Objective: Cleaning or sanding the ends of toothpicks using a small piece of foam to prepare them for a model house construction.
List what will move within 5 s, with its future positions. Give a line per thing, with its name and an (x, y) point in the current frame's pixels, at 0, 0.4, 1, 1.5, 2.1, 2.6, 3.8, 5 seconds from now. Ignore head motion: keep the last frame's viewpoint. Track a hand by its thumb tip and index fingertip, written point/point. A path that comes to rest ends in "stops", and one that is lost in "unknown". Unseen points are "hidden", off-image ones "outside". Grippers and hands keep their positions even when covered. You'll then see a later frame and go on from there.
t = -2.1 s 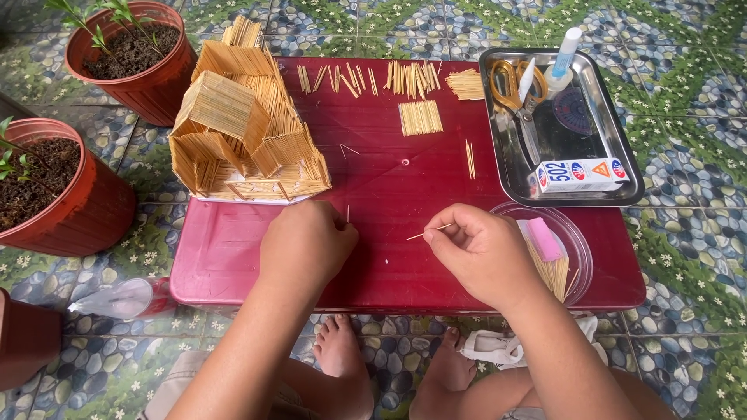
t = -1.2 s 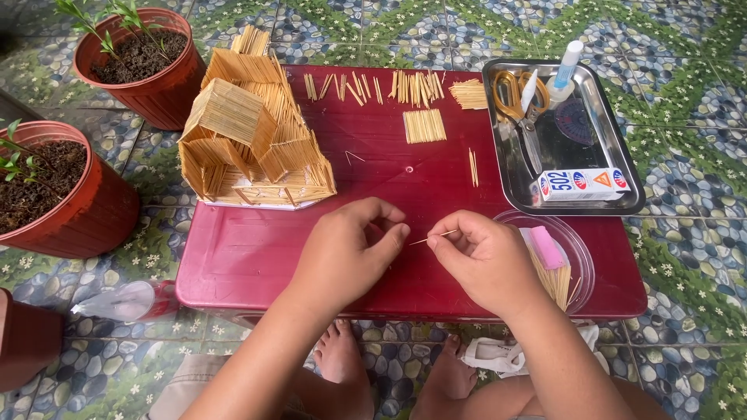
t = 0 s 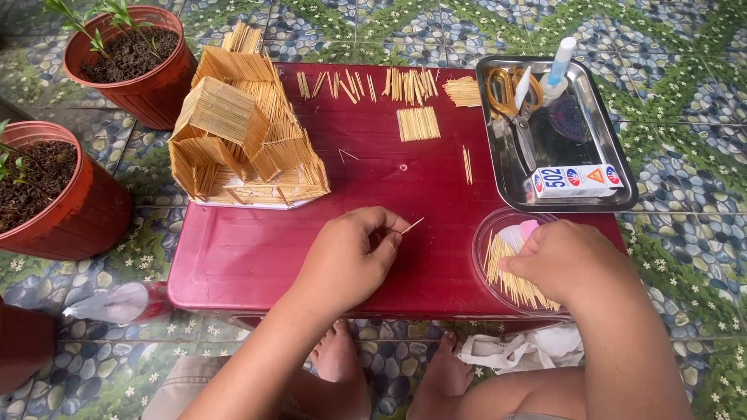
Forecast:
single wooden toothpick: (404, 231) (397, 221) (399, 224) (405, 230) (407, 232) (410, 232) (412, 235) (417, 240)
left hand: (392, 237)/(405, 234) (387, 229)/(405, 222) (389, 228)/(405, 226) (396, 235)/(408, 234) (398, 238)/(412, 233) (399, 240)/(413, 234) (401, 243)/(413, 238) (407, 246)/(423, 236)
right hand: (502, 265)/(525, 279) (513, 254)/(525, 279) (509, 247)/(530, 270) (517, 252)/(522, 261) (526, 259)/(537, 275) (532, 249)/(533, 263) (549, 272)/(551, 288) (507, 224)/(510, 217)

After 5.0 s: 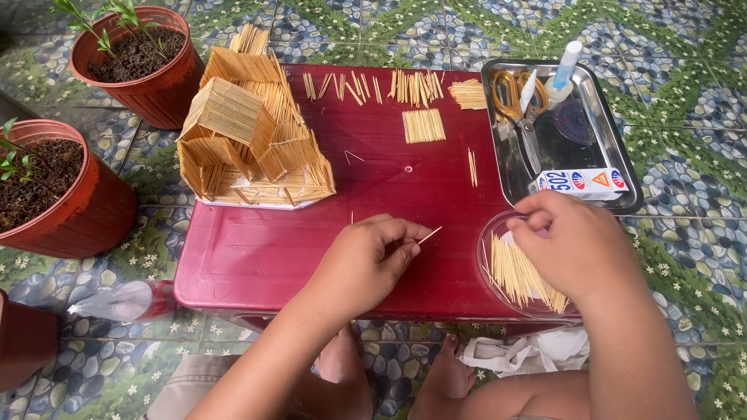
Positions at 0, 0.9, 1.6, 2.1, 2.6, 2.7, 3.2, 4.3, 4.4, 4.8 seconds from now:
pink foam block: hidden (441, 244) (455, 216) (459, 213) (461, 222) (456, 236) (446, 263) (462, 213) (452, 229) (463, 212)
single wooden toothpick: (421, 241) (424, 235) (422, 238) (421, 238) (420, 237) (419, 239) (406, 222) (422, 239) stops
left hand: (412, 248)/(428, 238) (419, 250)/(421, 244) (417, 246)/(419, 247) (413, 242)/(420, 251) (411, 244)/(416, 247) (410, 245)/(414, 246) (414, 241)/(409, 240) (416, 252)/(421, 253) stops
right hand: (512, 227)/(514, 219) (434, 259)/(435, 233) (446, 228)/(459, 209) (447, 226)/(459, 207) (449, 232)/(449, 192) (445, 242)/(436, 206) (433, 274)/(421, 248) (451, 226)/(460, 203) (443, 239)/(451, 214) (455, 225)/(461, 196)

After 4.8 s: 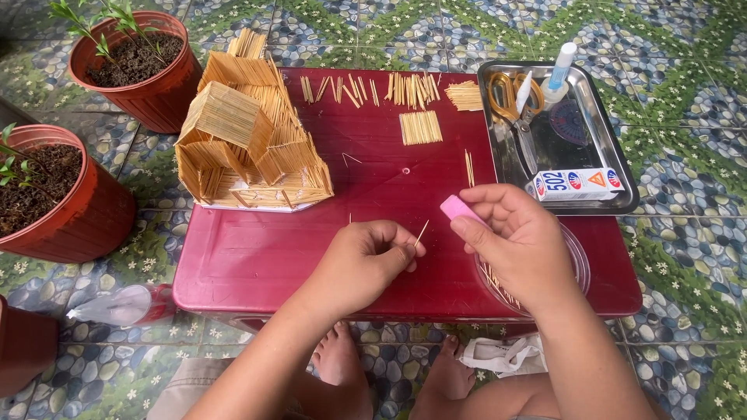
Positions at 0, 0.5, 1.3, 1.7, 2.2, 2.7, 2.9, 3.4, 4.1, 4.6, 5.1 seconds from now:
pink foam block: (461, 212) (466, 207) (459, 254) (459, 256) (467, 254) (465, 258) (458, 261) (456, 259) (469, 245) stops
single wooden toothpick: (418, 240) (417, 235) (421, 245) (421, 245) (414, 248) (413, 240) (420, 252) (421, 251) (348, 224) stops
left hand: (410, 249)/(419, 256) (413, 250)/(421, 251) (421, 251)/(425, 252) (419, 251)/(422, 252) (417, 249)/(420, 250) (421, 250)/(418, 250) (427, 262)/(422, 261) (426, 257)/(423, 257) (352, 230)/(345, 225) (347, 238)/(341, 229) (353, 233)/(345, 228)
right hand: (453, 225)/(459, 197) (465, 220)/(463, 200) (424, 282)/(422, 220) (424, 281)/(422, 219) (431, 268)/(425, 225) (428, 270)/(424, 238) (425, 289)/(418, 224) (426, 287)/(418, 224) (435, 267)/(436, 205) (442, 253)/(437, 207) (441, 254)/(434, 215)

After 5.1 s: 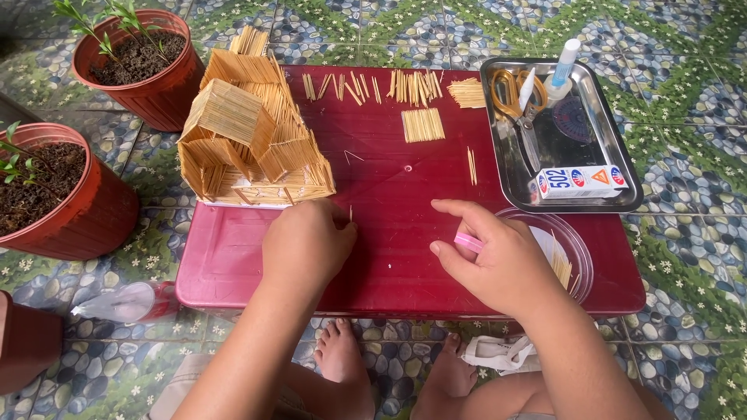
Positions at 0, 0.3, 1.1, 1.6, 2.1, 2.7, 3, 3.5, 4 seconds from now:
pink foam block: (469, 243) (466, 243) (551, 236) (542, 243) (544, 238) (549, 235) (549, 235) (544, 239) (539, 237)
left hand: (353, 230)/(345, 225) (355, 226)/(347, 224) (373, 210)/(366, 226) (379, 214)/(373, 229) (381, 217)/(374, 231) stops
right hand: (441, 250)/(434, 211) (440, 251)/(431, 214) (514, 252)/(543, 266) (513, 265)/(540, 273) (530, 256)/(548, 271) (523, 250)/(542, 263) (525, 253)/(539, 262) (533, 260)/(535, 266) (530, 257)/(548, 266)

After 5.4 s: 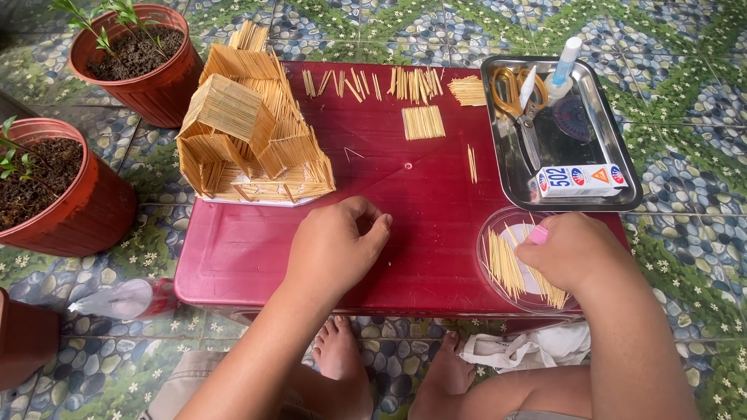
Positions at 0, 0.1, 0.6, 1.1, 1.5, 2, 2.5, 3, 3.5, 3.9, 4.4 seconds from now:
pink foam block: (538, 234) (536, 235) (542, 220) (461, 238) (469, 242) (454, 233) (442, 222) (432, 229) (425, 234) (453, 211) (431, 235)
small bunch of wooden toothpicks: hidden hidden (515, 220) (427, 236) (418, 226) (417, 220) (424, 237) stops
left hand: (383, 220)/(378, 232) (384, 220)/(378, 232) (390, 219)/(386, 232) (425, 236)/(424, 239) (417, 233)/(419, 231) (418, 239)/(414, 226) (423, 253)/(421, 243) (420, 252)/(419, 243) (418, 249)/(418, 242) (418, 247)/(416, 241) (421, 249)/(422, 247)
right hand: (527, 251)/(545, 266) (529, 250)/(547, 265) (525, 234)/(529, 247) (432, 245)/(428, 247) (458, 242)/(444, 232) (455, 235)/(428, 231) (454, 223)/(441, 232) (447, 230)/(437, 239) (440, 238)/(430, 248) (457, 220)/(448, 233) (438, 242)/(434, 252)

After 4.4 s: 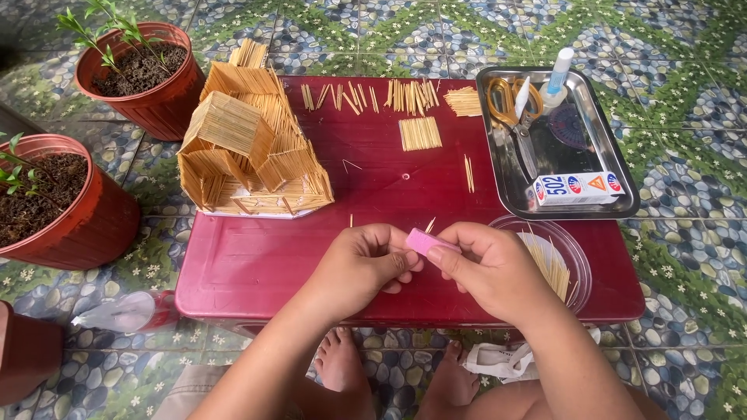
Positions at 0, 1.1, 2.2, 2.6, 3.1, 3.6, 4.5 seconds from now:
pink foam block: (427, 244) (432, 235) (425, 246) (445, 217) (425, 244) (447, 217) (463, 200)
small bunch of wooden toothpicks: (420, 240) (411, 255) (415, 250) stops
right hand: (434, 250)/(430, 261) (437, 241)/(430, 252) (432, 247)/(430, 259) (451, 224)/(444, 237) (430, 248)/(427, 259) (455, 226)/(449, 239) (469, 211)/(461, 223)

